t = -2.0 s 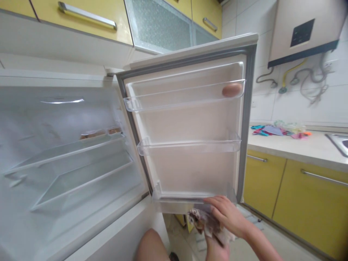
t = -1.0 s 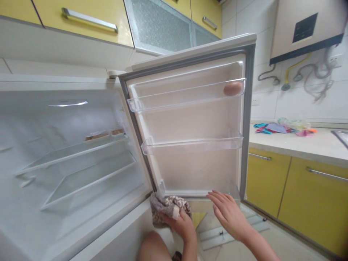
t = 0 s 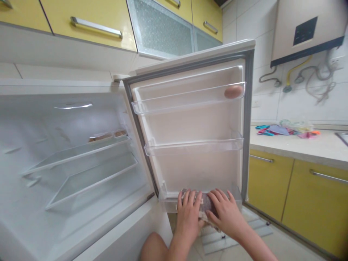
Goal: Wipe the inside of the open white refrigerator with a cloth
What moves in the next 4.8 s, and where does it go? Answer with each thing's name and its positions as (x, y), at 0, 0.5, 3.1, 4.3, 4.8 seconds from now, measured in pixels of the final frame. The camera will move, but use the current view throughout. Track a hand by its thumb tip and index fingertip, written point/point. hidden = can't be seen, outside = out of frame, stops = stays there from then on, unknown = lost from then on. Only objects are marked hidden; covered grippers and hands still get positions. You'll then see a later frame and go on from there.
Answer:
brown and cream patterned cloth: (201, 204) (207, 205) (157, 164) (189, 163) (159, 167)
left hand: (203, 217)/(203, 193) (179, 214)/(184, 197) (140, 153)/(145, 145) (166, 152)/(182, 150) (145, 161)/(150, 151)
right hand: (211, 211)/(207, 196) (205, 206)/(200, 194) (226, 144)/(223, 139) (229, 153)/(222, 143) (230, 154)/(223, 143)

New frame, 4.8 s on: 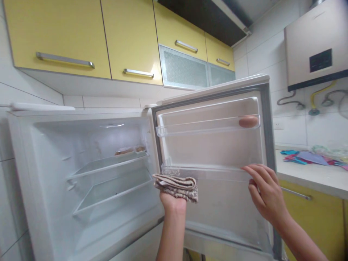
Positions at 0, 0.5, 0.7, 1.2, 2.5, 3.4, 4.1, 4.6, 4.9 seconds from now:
brown and cream patterned cloth: (176, 186) (222, 190) (255, 193) (203, 185) (202, 185) (230, 169) (226, 176) (238, 171) (246, 172)
left hand: (164, 179)/(169, 169) (207, 177)/(217, 167) (233, 174)/(246, 165) (187, 176)/(193, 170) (189, 174)/(189, 174) (252, 192)/(256, 182) (205, 175)/(198, 169) (204, 173)/(197, 167) (203, 172)/(198, 166)
right hand: (249, 181)/(241, 169) (261, 180)/(249, 161) (264, 173)/(246, 160) (270, 172)/(248, 163) (259, 176)/(245, 167) (250, 173)/(248, 157) (221, 172)/(217, 162) (221, 179)/(219, 164) (252, 171)/(271, 163)

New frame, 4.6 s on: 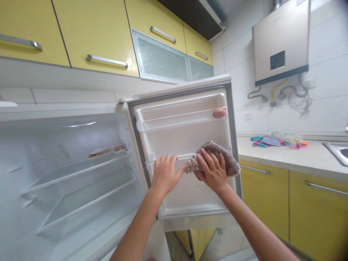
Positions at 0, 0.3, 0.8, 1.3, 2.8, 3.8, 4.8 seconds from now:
brown and cream patterned cloth: (214, 160) (221, 160) (196, 179) (235, 157) (170, 143) (162, 145) (187, 150)
left hand: (184, 166)/(178, 161) (183, 165)/(179, 160) (179, 167)/(178, 158) (151, 168)/(153, 162) (150, 175)/(154, 162) (147, 179)/(155, 161) (144, 180)/(149, 160)
right hand: (200, 169)/(198, 156) (225, 159)/(240, 150) (204, 169)/(200, 168) (231, 160)/(244, 149) (169, 153)/(160, 153) (161, 150)/(151, 145) unknown

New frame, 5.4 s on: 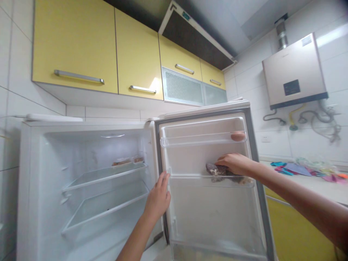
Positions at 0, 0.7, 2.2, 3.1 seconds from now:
brown and cream patterned cloth: (226, 173) (211, 164) (225, 151) (181, 143)
left hand: (166, 191)/(170, 174) (169, 192)/(171, 174) (168, 195)/(171, 174) (167, 153)/(166, 135)
right hand: (225, 166)/(218, 169) (215, 168)/(203, 168) (238, 153)/(232, 143) (175, 148)/(170, 136)

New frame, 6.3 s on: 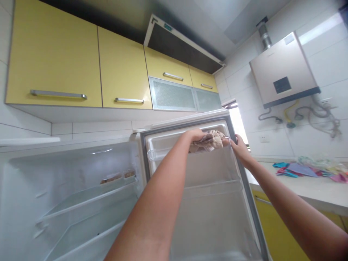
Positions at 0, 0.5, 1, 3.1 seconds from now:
brown and cream patterned cloth: (208, 141) (183, 147) (171, 138) (149, 127)
left hand: (211, 136)/(204, 141) (184, 144)/(180, 150) (161, 139)/(164, 134) (143, 134)/(139, 126)

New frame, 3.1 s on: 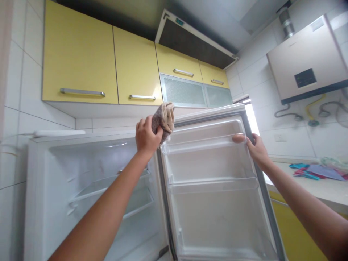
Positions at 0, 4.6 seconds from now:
brown and cream patterned cloth: (164, 121) outside

